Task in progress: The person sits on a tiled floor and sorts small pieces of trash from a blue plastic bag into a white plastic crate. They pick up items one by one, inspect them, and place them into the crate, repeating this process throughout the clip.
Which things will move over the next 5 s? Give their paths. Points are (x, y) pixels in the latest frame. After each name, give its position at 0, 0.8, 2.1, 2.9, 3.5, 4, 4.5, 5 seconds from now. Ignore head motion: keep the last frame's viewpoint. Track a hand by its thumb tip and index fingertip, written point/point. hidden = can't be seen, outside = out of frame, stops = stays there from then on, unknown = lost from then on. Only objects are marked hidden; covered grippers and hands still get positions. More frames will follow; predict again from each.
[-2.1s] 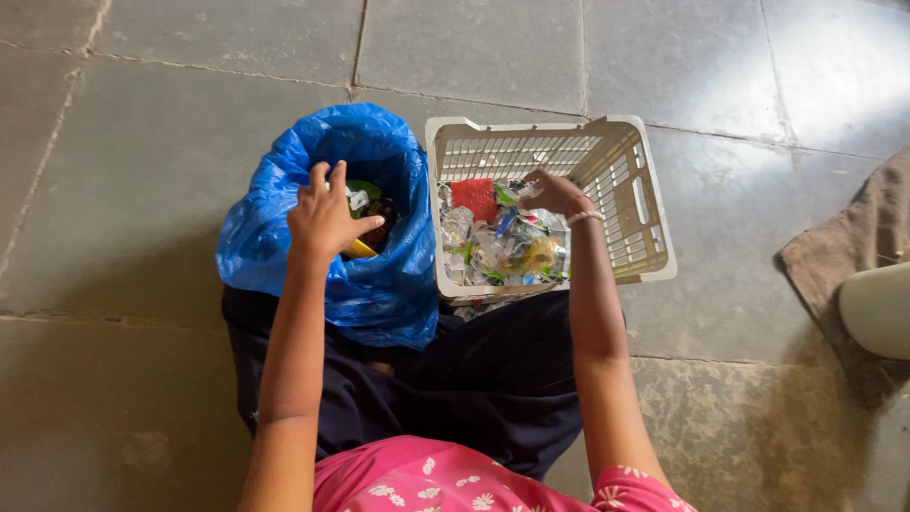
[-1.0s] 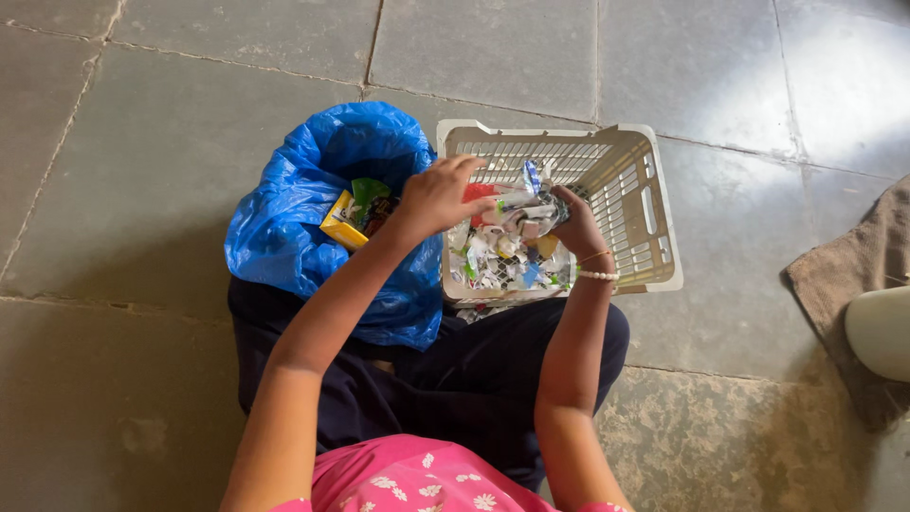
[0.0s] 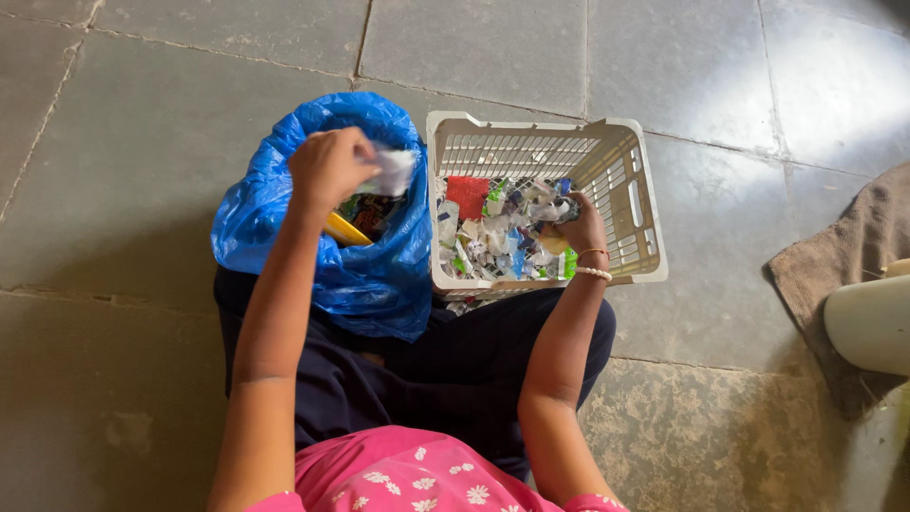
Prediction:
bunch of foil and plastic scraps: (549, 205) (545, 208) (545, 200) (548, 199) (544, 185) (572, 189) (572, 191) (560, 189)
clear plastic pouch: hidden hidden (461, 147) (370, 180) (370, 180) (370, 180) hidden hidden
silver and green foil wrapper: hidden hidden hidden hidden (519, 176) (469, 159) (367, 195) (367, 195)
yellow plastic wrapper: (553, 242) (547, 244) (542, 230) (543, 230) (536, 219) (559, 210) (557, 211) (545, 217)
left hand: (381, 168)/(366, 150) (368, 211)/(346, 133) (439, 148)/(430, 144) (372, 129)/(353, 130) (518, 189)/(523, 170) (453, 163)/(441, 142) (357, 169)/(330, 156) (402, 136)/(388, 153)
right hand: (550, 226)/(566, 197) (542, 228)/(559, 199) (545, 214)/(564, 192) (549, 213)/(565, 191) (532, 200)/(542, 178) (566, 196)/(578, 182) (564, 196)/(579, 185) (548, 196)/(564, 181)

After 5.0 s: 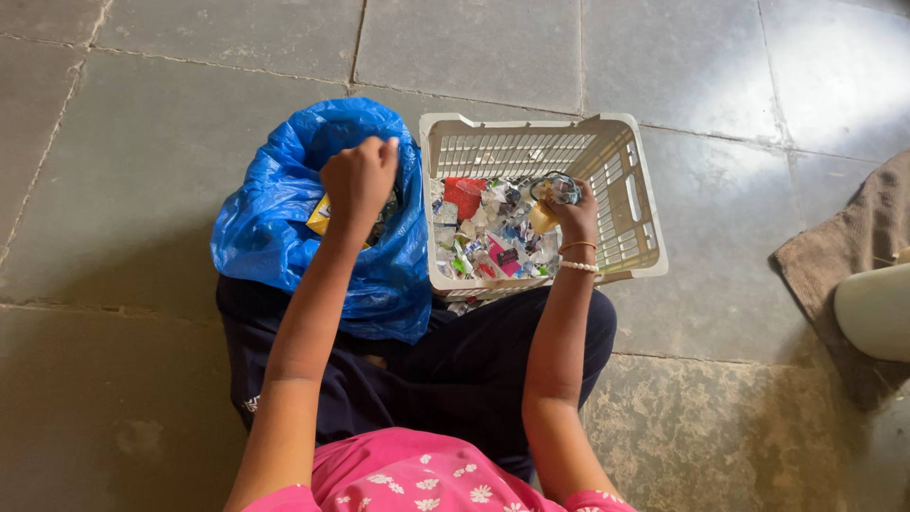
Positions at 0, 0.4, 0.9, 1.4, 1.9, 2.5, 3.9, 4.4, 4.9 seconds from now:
bunch of foil and plastic scraps: (557, 189) (533, 191) (534, 194) (542, 196) (536, 193) (505, 195) (554, 197) (554, 197) (535, 200)
crumpled silver wrapper: hidden (530, 188) (527, 189) (465, 158) (310, 176) hidden hidden hidden hidden
yellow plastic wrapper: (543, 218) (525, 223) (531, 228) (540, 224) (536, 221) (511, 226) (533, 201) (531, 200) (515, 202)
left hand: (397, 143)/(383, 161) (542, 207)/(524, 153) (516, 183)/(520, 175) (464, 146)/(469, 137) (361, 200)/(336, 160) (503, 214)/(482, 156) (349, 204)/(342, 189) (381, 219)/(395, 184) (504, 210)/(502, 158)
right hand: (545, 197)/(561, 181) (523, 202)/(534, 179) (522, 213)/(533, 187) (536, 209)/(547, 188) (535, 204)/(548, 187) (505, 210)/(512, 188) (544, 199)/(551, 189) (543, 199)/(549, 188) (526, 198)/(532, 191)

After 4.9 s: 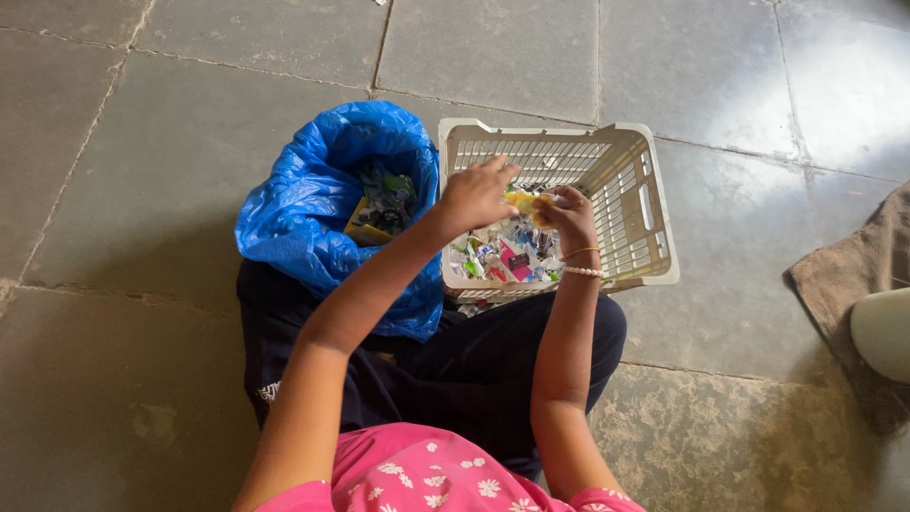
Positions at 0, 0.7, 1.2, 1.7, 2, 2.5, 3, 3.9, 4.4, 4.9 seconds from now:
yellow plastic wrapper: (529, 205) (499, 186) (392, 183) (372, 207) stops
bunch of paper and plastic scraps: hidden hidden hidden hidden hidden hidden hidden (491, 250) (528, 196) (547, 186)
pink and blue card with white back: (513, 257) (513, 257) (513, 257) (513, 257) (513, 257) (513, 257) (513, 257) (523, 247) (528, 241) (533, 242)
maroon wrapper: hidden hidden hidden hidden hidden hidden hidden hidden (504, 163) (521, 154)
left hand: (517, 213)/(518, 161) (474, 179)/(484, 173) (377, 207)/(372, 147) (526, 231)/(541, 172) (545, 201)/(578, 184) (459, 166)/(479, 149) (458, 238)/(434, 194) (484, 295)/(490, 274) (484, 290)/(495, 266) (510, 190)/(492, 162)
right hand: (539, 202)/(545, 195) (546, 197)/(552, 190) (549, 199)/(554, 191) (544, 191)/(538, 180) (561, 183)/(546, 163) (581, 184)/(550, 171) (532, 170)/(543, 175) (484, 282)/(469, 262) (523, 213)/(527, 186) (541, 212)/(550, 183)

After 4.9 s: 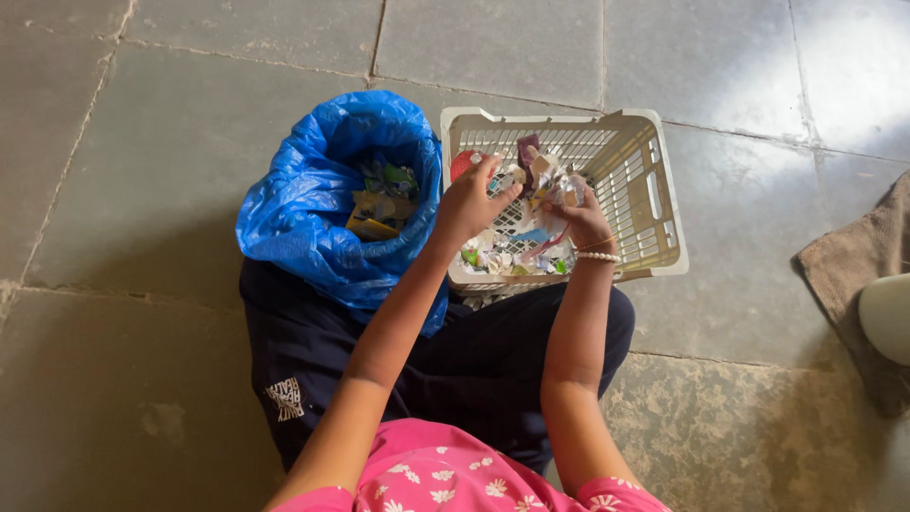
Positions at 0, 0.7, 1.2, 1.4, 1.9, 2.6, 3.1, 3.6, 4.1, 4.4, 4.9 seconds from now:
bunch of paper and plastic scraps: (555, 182) (567, 179) (560, 172) (554, 180) (579, 175) (579, 179) (540, 182) (535, 186) (547, 181) (558, 185) (555, 187)
pink and blue card with white back: (542, 239) (546, 235) (541, 232) (542, 233) (505, 200) (430, 201) (349, 202) stops
thin silver wrapper strip: hidden hidden hidden hidden hidden hidden hidden (516, 175) (476, 160) (378, 180) (372, 186)
maroon wrapper: (528, 149) (538, 176) (532, 175) (529, 171) (563, 160) (564, 165) (512, 177) (520, 175) (527, 172) (534, 175) (531, 179)
left hand: (517, 188)/(499, 160) (450, 151)/(451, 148) (444, 182)/(429, 185) (536, 219)/(505, 199) (490, 207)/(484, 200) (372, 190)/(362, 174) (503, 190)/(486, 165) (524, 188)/(514, 177) (458, 178)/(459, 171) (370, 188)/(361, 191) (390, 190)/(385, 167)
right hand: (549, 208)/(558, 178) (560, 197)/(567, 173) (553, 189)/(560, 168) (548, 184)/(554, 169) (579, 178)/(586, 169) (577, 178)/(592, 171) (536, 182)/(537, 174) (538, 186)/(534, 180) (556, 179)/(555, 176) stops

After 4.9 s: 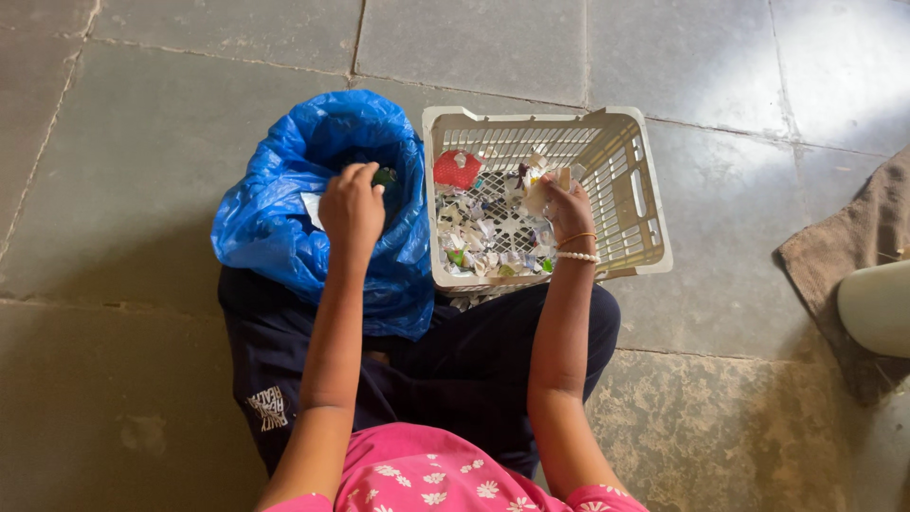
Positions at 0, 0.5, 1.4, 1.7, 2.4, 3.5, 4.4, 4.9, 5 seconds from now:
bunch of paper and plastic scraps: (546, 182) (525, 182) (536, 171) (551, 177) (565, 182) (563, 180) (540, 184) (533, 196) (533, 197)
white translucent plastic scrap: hidden (513, 182) (516, 176) (521, 188) (485, 181) (354, 150) (374, 208) stops
maroon wrapper: (522, 175) (525, 169) (531, 159) (538, 161) (556, 170) (552, 173) (527, 174) (517, 198) (515, 199)
left hand: (380, 188)/(374, 164) (529, 199)/(504, 184) (513, 191)/(501, 199) (505, 191)/(498, 191) (463, 176)/(465, 178) (364, 158)/(361, 157) (474, 184)/(465, 160) (518, 211)/(515, 188) (515, 207)/(510, 189)
right hand: (547, 179)/(548, 175) (531, 178)/(528, 177) (555, 171)/(549, 174) (562, 169)/(553, 172) (561, 176)/(562, 178) (556, 178)/(557, 176) (541, 187)/(544, 178) (525, 195)/(531, 180) (526, 193)/(530, 178)

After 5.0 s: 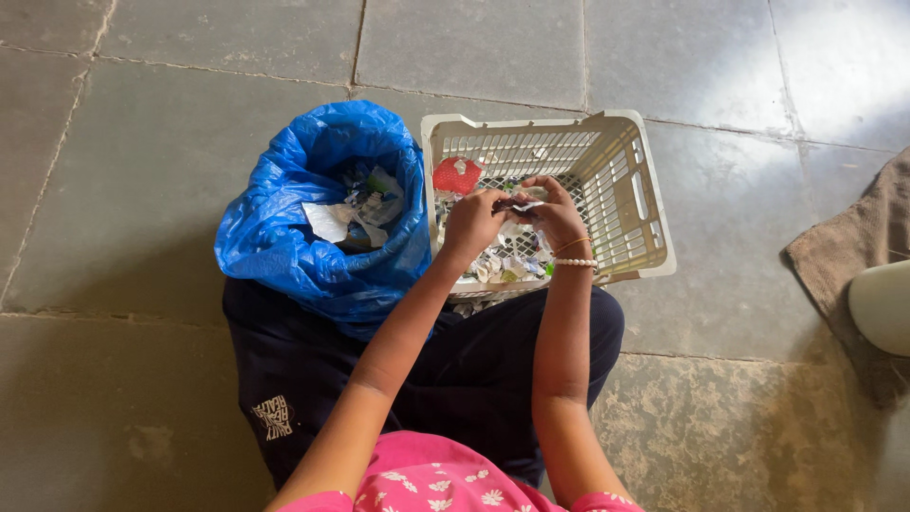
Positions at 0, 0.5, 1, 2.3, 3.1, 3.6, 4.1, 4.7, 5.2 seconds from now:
bunch of paper and plastic scraps: (529, 203) (543, 197) (551, 195) (533, 198) hidden hidden hidden hidden hidden
maroon wrapper: (510, 206) (492, 175) (355, 163) (360, 217) stops
pale scrap with white string: hidden hidden hidden (512, 197) (303, 98) (327, 164) (343, 206) stops
small clear plastic scrap: hidden hidden hidden hidden hidden hidden (532, 195) (518, 192) (490, 179)
left hand: (510, 214)/(505, 196) (481, 187)/(469, 179) (351, 172)/(335, 172) (510, 206)/(517, 201) (319, 81)/(327, 74) (373, 213)/(376, 173) (495, 186)/(493, 146) (524, 207)/(496, 171) (472, 167)/(473, 160)
right hand: (521, 200)/(526, 184) (543, 185)/(544, 178) (553, 184)/(554, 178) (542, 186)/(527, 181) (578, 175)/(564, 178) (570, 175)/(561, 176) (532, 195)/(531, 179) (549, 170)/(508, 165) (549, 173)/(513, 165)

